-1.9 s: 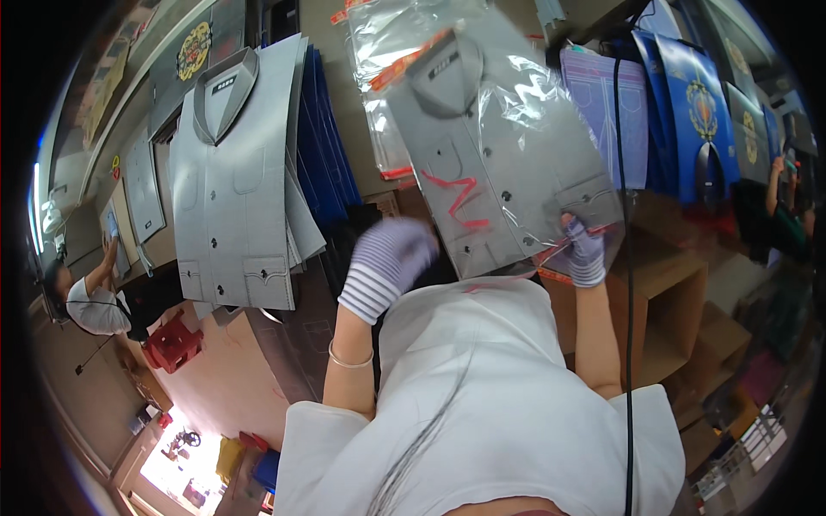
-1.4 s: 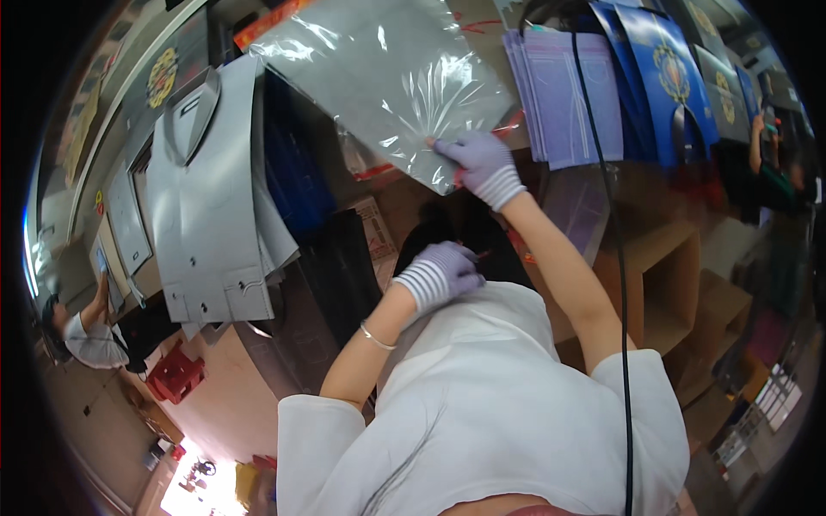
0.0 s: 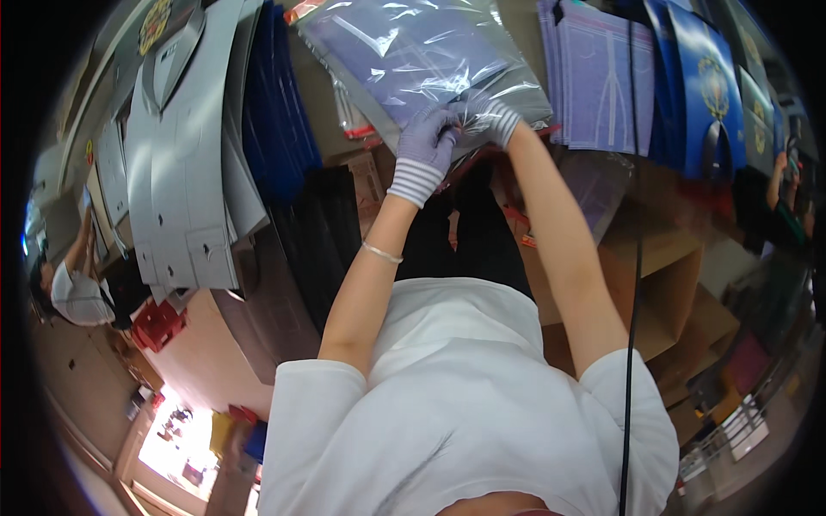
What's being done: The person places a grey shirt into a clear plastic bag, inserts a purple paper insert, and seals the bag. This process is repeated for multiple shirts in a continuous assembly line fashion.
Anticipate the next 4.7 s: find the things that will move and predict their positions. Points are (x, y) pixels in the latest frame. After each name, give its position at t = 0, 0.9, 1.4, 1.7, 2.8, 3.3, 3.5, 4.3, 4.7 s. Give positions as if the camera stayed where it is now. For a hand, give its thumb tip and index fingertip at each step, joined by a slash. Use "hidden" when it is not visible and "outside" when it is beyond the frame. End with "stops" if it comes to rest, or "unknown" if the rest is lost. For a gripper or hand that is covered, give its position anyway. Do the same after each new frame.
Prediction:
grey paper shirt: (419, 67) (357, 128) (379, 102) (380, 79) (644, 213) (598, 189) (583, 207) stops
clear plastic bag: (419, 67) (357, 128) (379, 102) (380, 79) (644, 213) (598, 189) (583, 207) stops
purple paper trousers insert: (407, 54) (404, 76) (403, 74) (388, 71) (638, 216) hidden hidden hidden hidden
grey paper shirt: (178, 155) (178, 155) (178, 155) (178, 155) (178, 155) (179, 128) (182, 177) (469, 41) (569, 73)
left hand: (453, 131)/(454, 122) (407, 186)/(413, 185) (421, 189)/(436, 190) (372, 168)/(388, 151) (451, 190)/(462, 192) (224, 134)/(204, 114) (210, 179)/(194, 173) (489, 154)/(490, 140) (424, 100)/(427, 98)
right hand: (443, 117)/(442, 115) (419, 197)/(420, 184) (623, 228)/(622, 215) (485, 195)/(473, 187) (660, 262)/(658, 248) (544, 187)/(554, 183) (525, 172)/(526, 160) (583, 139)/(576, 119) (582, 160)/(592, 149)

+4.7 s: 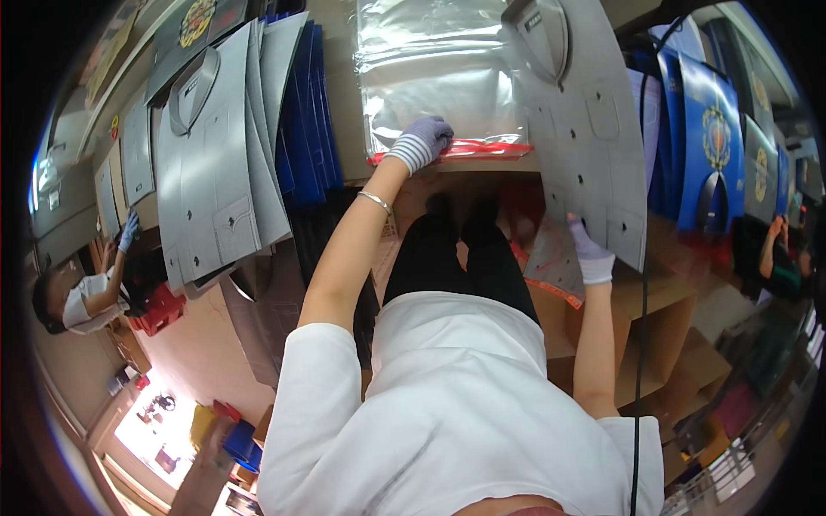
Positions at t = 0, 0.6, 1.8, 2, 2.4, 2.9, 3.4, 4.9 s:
grey paper shirt: (581, 129) (502, 197) (508, 210) (529, 206) (514, 203) (505, 224) (512, 233) (524, 209)
clear plastic bag: (441, 71) (436, 62) (437, 59) (435, 57) (434, 54) (431, 58) (430, 65) (438, 49)
left hand: (444, 139)/(447, 137) (435, 113)/(431, 115) (380, 133)/(374, 127) (385, 135)/(380, 132) (404, 134)/(396, 124) (381, 129)/(380, 125) (406, 143)/(401, 119) (394, 151)/(392, 125)
right hand: (583, 213)/(594, 203) (554, 302)/(558, 280) (559, 292)/(556, 273) (557, 296)/(558, 274) (551, 288)/(550, 268) (564, 300)/(562, 280) (572, 306)/(572, 286) (562, 299)/(564, 277)

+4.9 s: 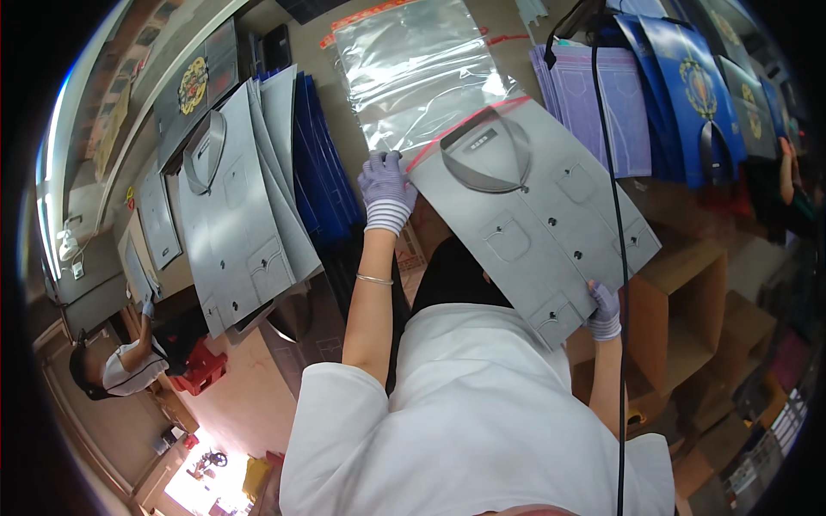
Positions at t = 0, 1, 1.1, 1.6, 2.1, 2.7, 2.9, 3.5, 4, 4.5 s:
grey paper shirt: (538, 210) (534, 203) (535, 206) (532, 208) (534, 210) (495, 196) (488, 198) (495, 183) (471, 107) (457, 120)
clear plastic bag: (423, 77) (416, 76) (419, 76) (421, 80) (419, 90) (434, 91) (436, 92) (488, 165) (464, 100) (455, 117)
left hand: (405, 180)/(398, 157) (405, 155)/(404, 152) (400, 157)/(398, 153) (383, 163)/(378, 156) (399, 168)/(394, 162) (419, 158)/(417, 161) (418, 160)/(410, 165) (449, 272)/(451, 272) (418, 258)/(422, 230) (419, 159)/(400, 148)
right hand: (591, 288)/(590, 267) (604, 268)/(599, 262) (602, 264)/(598, 257) (600, 279)/(599, 259) (594, 285)/(585, 269) (550, 289)/(553, 296) (550, 115)/(549, 101) (564, 238)/(565, 238) (565, 237)/(565, 213) (605, 164)/(594, 186)

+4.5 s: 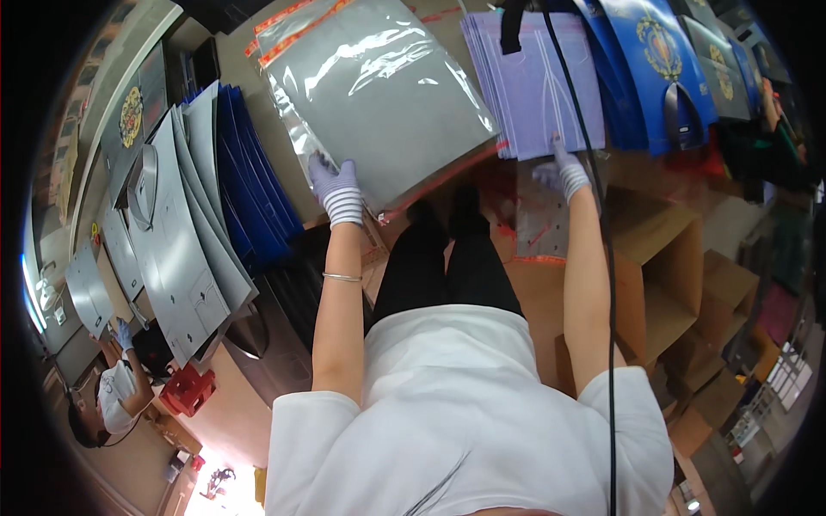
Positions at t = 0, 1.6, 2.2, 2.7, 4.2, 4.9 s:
grey paper shirt: (383, 110) (340, 148) (356, 150) (347, 152) (595, 236) (546, 233)
clear plastic bag: (381, 107) (338, 149) (354, 151) (346, 153) (595, 236) (545, 235)
purple paper trousers insert: (545, 84) (363, 110) (360, 117) (356, 120) (595, 237) (548, 229)
grey paper shirt: (174, 245) (174, 245) (174, 245) (174, 245) (174, 245) (171, 265)
left hand: (348, 158)/(328, 149) (400, 181)/(397, 173) (374, 227)/(388, 229) (362, 229)/(375, 231) (424, 242)/(436, 238) (199, 300)/(186, 293)
right hand: (555, 132)/(546, 156) (429, 180)/(429, 180) (394, 237)/(391, 228) (654, 188)/(657, 187) (625, 234)/(618, 232) (432, 232)/(417, 224)

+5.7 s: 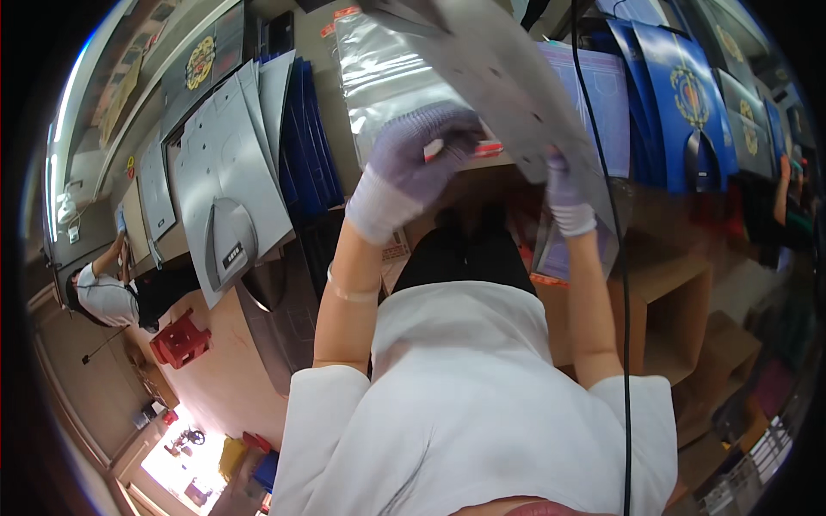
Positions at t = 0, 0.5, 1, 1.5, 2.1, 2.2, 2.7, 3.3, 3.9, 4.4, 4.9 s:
grey paper shirt: (510, 90) (561, 172) (496, 186) (495, 242) (502, 202) (501, 199) (508, 187) (466, 191) (451, 182) (469, 193) (413, 101)
clear plastic bag: (400, 77) (397, 86) (409, 78) (401, 75) (402, 79) (404, 80) (423, 80) (427, 93) (427, 123) (459, 180) (407, 95)
left hand: (473, 147)/(477, 124) (414, 139)/(413, 139) (377, 90)/(378, 92) (391, 105)/(384, 101) (368, 155)/(366, 150) (368, 159)/(367, 153) (399, 169)/(397, 166) (399, 142)/(382, 147) (392, 210)/(390, 199) (431, 298)/(434, 295) (438, 266)/(445, 254)
right hand: (549, 154)/(555, 128) (589, 270)/(599, 258) (550, 291)/(558, 277) (573, 289)/(569, 277) (555, 275)/(558, 261) (551, 276)/(553, 262) (534, 270)/(532, 263) (517, 100)/(519, 93) (525, 155)/(530, 142) (542, 269)/(538, 262) (478, 180)/(467, 153)

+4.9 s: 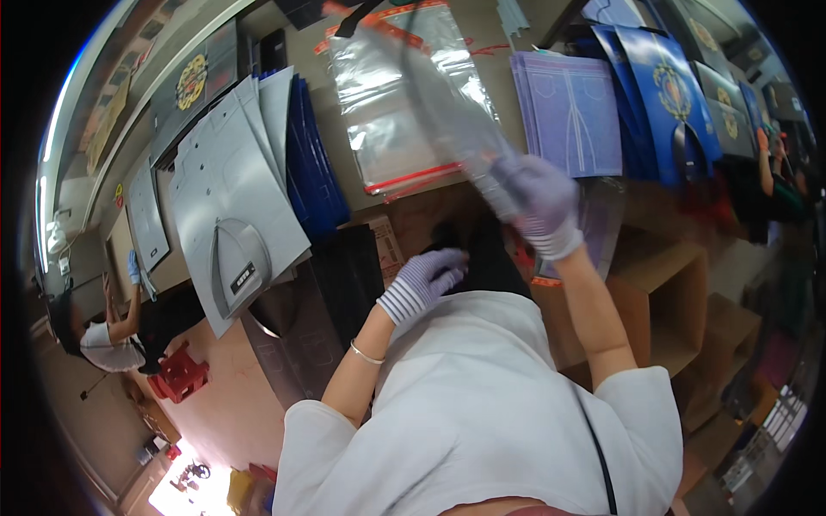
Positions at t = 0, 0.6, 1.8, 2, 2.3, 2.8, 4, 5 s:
grey paper shirt: (439, 110) (437, 115) (426, 108) (429, 110) (432, 124) (442, 136) (422, 137) (531, 218)
clear plastic bag: (435, 103) (435, 113) (426, 108) (429, 110) (432, 124) (442, 136) (422, 137) (527, 215)
purple paper trousers insert: (574, 114) (575, 116) (504, 205) (522, 216) (452, 145) (419, 122) (403, 121) (537, 220)
left hand: (458, 271)/(463, 260) (410, 195)/(405, 188) (458, 153)/(460, 149) (452, 155)/(451, 152) (471, 170)/(473, 166) (395, 224)/(408, 228) (374, 208)/(404, 196) (363, 215)/(382, 203)
right hand: (502, 184)/(493, 158) (583, 162)/(572, 188) (545, 249)/(537, 252) (570, 268)/(562, 269) (484, 212)/(483, 204) (462, 219)/(461, 209) (474, 226)/(463, 223) (623, 242)/(612, 222)

